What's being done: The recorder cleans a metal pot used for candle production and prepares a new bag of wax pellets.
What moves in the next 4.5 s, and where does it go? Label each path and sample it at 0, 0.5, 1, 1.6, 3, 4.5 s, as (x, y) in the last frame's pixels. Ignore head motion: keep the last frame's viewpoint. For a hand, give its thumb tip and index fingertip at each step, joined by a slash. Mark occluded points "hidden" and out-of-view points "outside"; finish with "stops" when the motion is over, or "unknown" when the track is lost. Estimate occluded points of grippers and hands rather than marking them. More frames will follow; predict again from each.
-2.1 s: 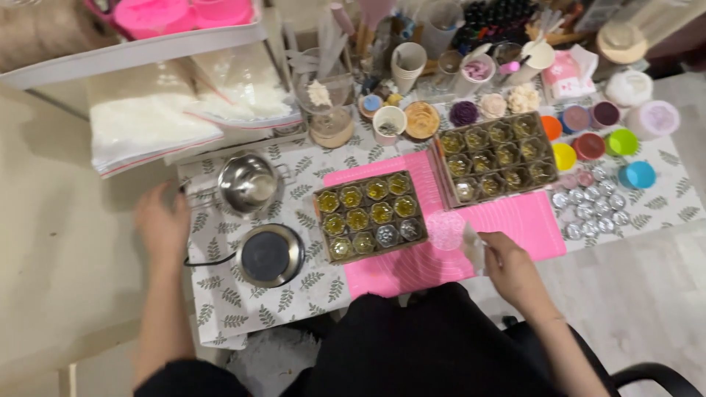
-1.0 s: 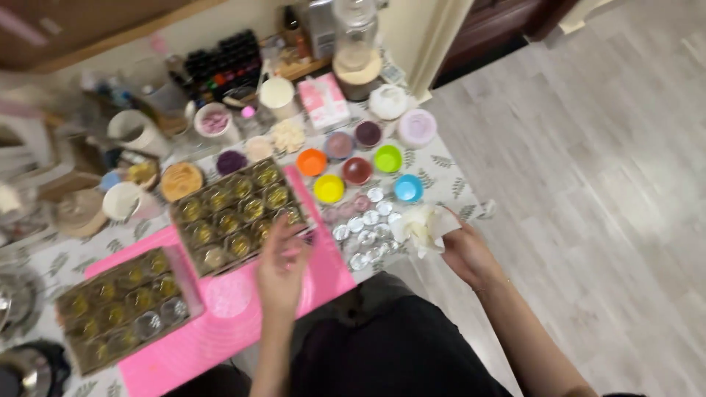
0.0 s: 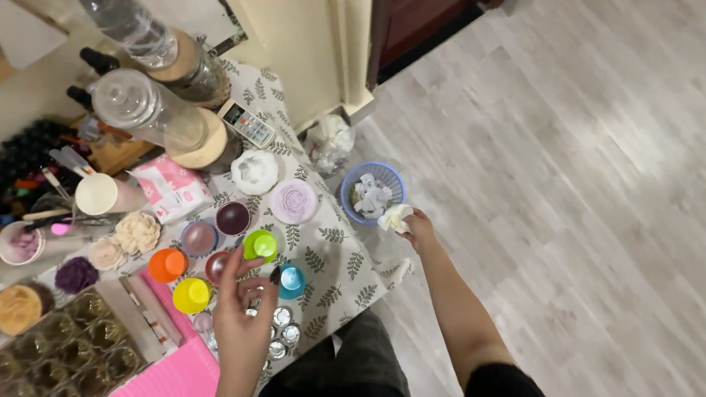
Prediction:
crumpled white tissue: (394, 218) (371, 191) hidden hidden hidden hidden
left hand: (276, 287)/(245, 248) (263, 297)/(219, 265) (195, 352)/(128, 335) outside outside outside
right hand: (406, 218)/(406, 208) (392, 205)/(396, 197) (283, 227)/(275, 168) (271, 236)/(275, 193) outside outside

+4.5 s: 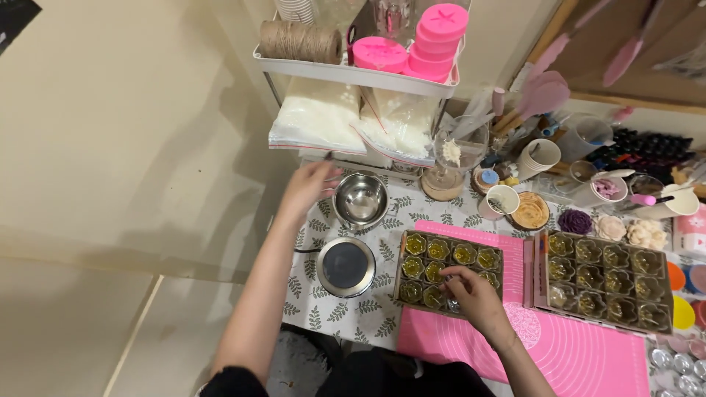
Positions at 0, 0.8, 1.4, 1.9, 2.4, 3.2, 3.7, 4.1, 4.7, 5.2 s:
small steel pot with wire handle: (361, 198) (361, 198) (361, 198) (361, 198) (361, 198) (361, 198) (359, 195) (351, 180) (331, 235) (328, 239)
small clear zip bag for wax pellets: hidden hidden (393, 138) (448, 244) (482, 264) (662, 313) (637, 366) (629, 348) (553, 296) (534, 299)
left hand: (326, 163)/(335, 166) (410, 102)/(390, 96) (379, 186)/(391, 151) (385, 248)/(415, 239) (423, 280)/(420, 265) (315, 206)/(313, 204) (313, 200)/(308, 188) (325, 211)/(312, 212) (322, 299)/(315, 309) (319, 305)/(309, 305)
right hand: (450, 281)/(441, 275) (479, 292)/(471, 286) (469, 265)/(453, 255) (474, 245)/(449, 240) (538, 261)/(528, 256) (674, 303)/(655, 307) outside/(700, 372) (675, 333)/(664, 351) (594, 281)/(578, 285) (578, 283)/(563, 282)

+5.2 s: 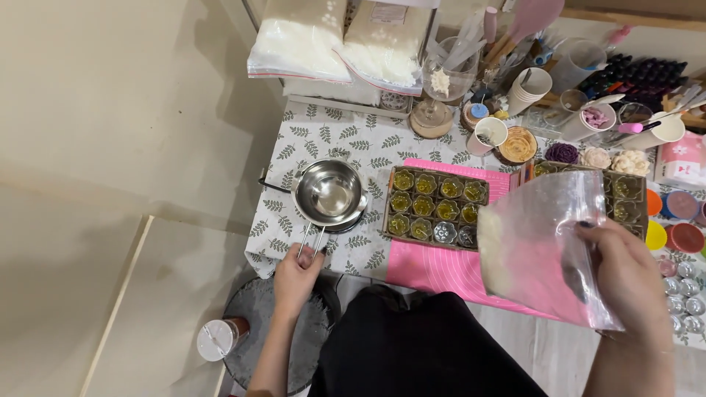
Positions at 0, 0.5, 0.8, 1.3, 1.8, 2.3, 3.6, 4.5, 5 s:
small clear zip bag for wax pellets: (543, 248) (509, 249) (533, 220) (604, 228) (616, 249) (637, 285) (560, 261) (566, 269) (560, 267)
left hand: (321, 257)/(310, 257) (484, 263)/(483, 211) (534, 235)/(531, 196) (593, 240)/(602, 214) (611, 256)/(608, 228) (667, 308)/(654, 271) (537, 265)/(546, 282) (565, 272)/(569, 278) (551, 269)/(549, 289)
right hand: (592, 232)/(575, 231) (532, 229)/(514, 219) (536, 223)/(517, 225) (608, 235)/(585, 239) (613, 260)/(591, 265) (623, 299)/(595, 300) (560, 274)/(544, 279) (565, 278)/(553, 276) (555, 284)/(544, 283)

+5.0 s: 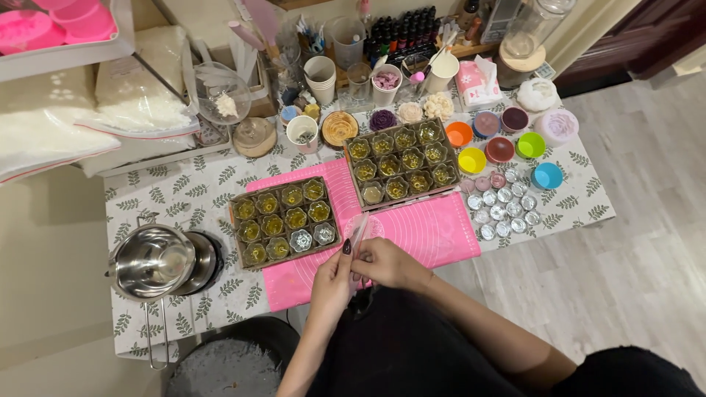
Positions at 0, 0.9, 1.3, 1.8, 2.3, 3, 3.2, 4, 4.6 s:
small clear zip bag for wax pellets: (356, 243) (353, 251) (360, 248) (315, 273) (5, 342) outside (8, 322) outside (0, 276)
left hand: (348, 250)/(361, 266) (321, 257)/(323, 242) (325, 260)/(320, 248) (225, 294)/(251, 267) outside outside outside outside outside
right hand: (352, 264)/(349, 265) (381, 244)/(391, 252) (394, 233)/(392, 221) (327, 231)/(321, 232) outside (61, 244)/(61, 235) (97, 233)/(109, 237) (100, 231)/(106, 242) (116, 235)/(122, 251)

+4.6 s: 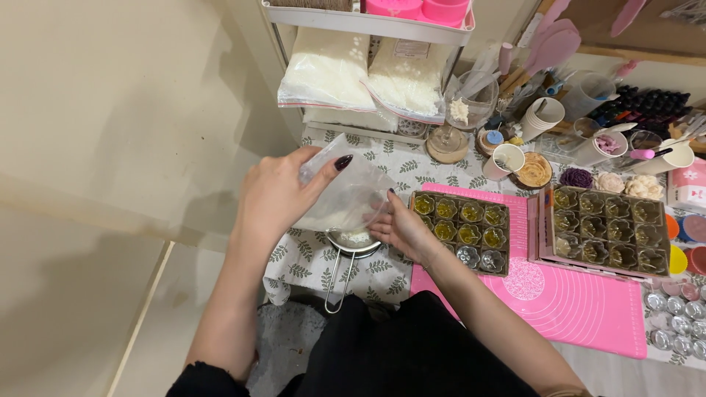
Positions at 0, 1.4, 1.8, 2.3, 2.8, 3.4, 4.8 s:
small clear zip bag for wax pellets: (342, 191) (333, 183) (334, 173) (337, 175) (345, 176) (357, 162) (425, 205)
left hand: (340, 164)/(321, 152) (315, 152)/(310, 148) (306, 133)/(306, 137) (315, 136)/(316, 140) (343, 146)/(336, 132) (305, 214)/(286, 200) (389, 243)/(368, 231)
right hand: (391, 193)/(371, 205) (387, 210)/(380, 210) (385, 213)/(382, 201) (358, 243)/(358, 198) (370, 170)/(367, 156) (397, 162)/(393, 160) (459, 226)/(454, 224)

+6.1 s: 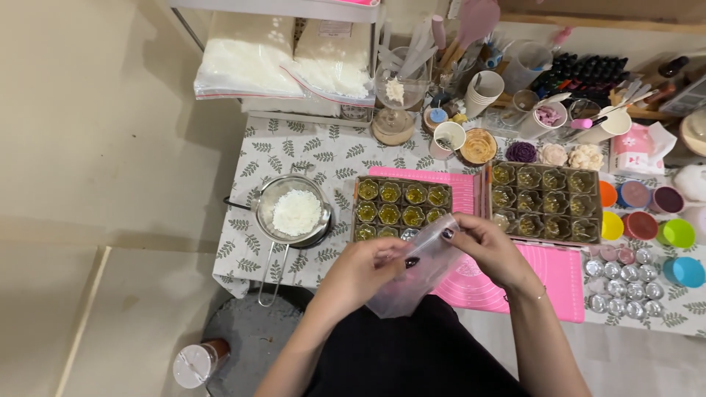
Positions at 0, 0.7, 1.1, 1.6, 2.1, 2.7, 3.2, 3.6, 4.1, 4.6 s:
small clear zip bag for wax pellets: (414, 268) (445, 266) (443, 268) (425, 267) (396, 263) (374, 255) (378, 255) (416, 241) (488, 242) (546, 266)
left hand: (402, 266)/(408, 252) (453, 242)/(448, 237) (452, 244)/(448, 239) (431, 239)/(426, 233) (390, 232)/(393, 231) (367, 220)/(373, 221) (380, 228)/(380, 224) (402, 236)/(402, 225) (437, 253)/(433, 243) (488, 256)/(479, 260)
right hand: (446, 237)/(433, 233) (473, 226)/(464, 218) (469, 235)/(460, 227) (460, 220)/(451, 216) (424, 219)/(415, 215) (398, 217)/(388, 213) (406, 215)/(398, 217) (451, 205)/(441, 206) (542, 206)/(533, 205) (618, 230)/(612, 222)

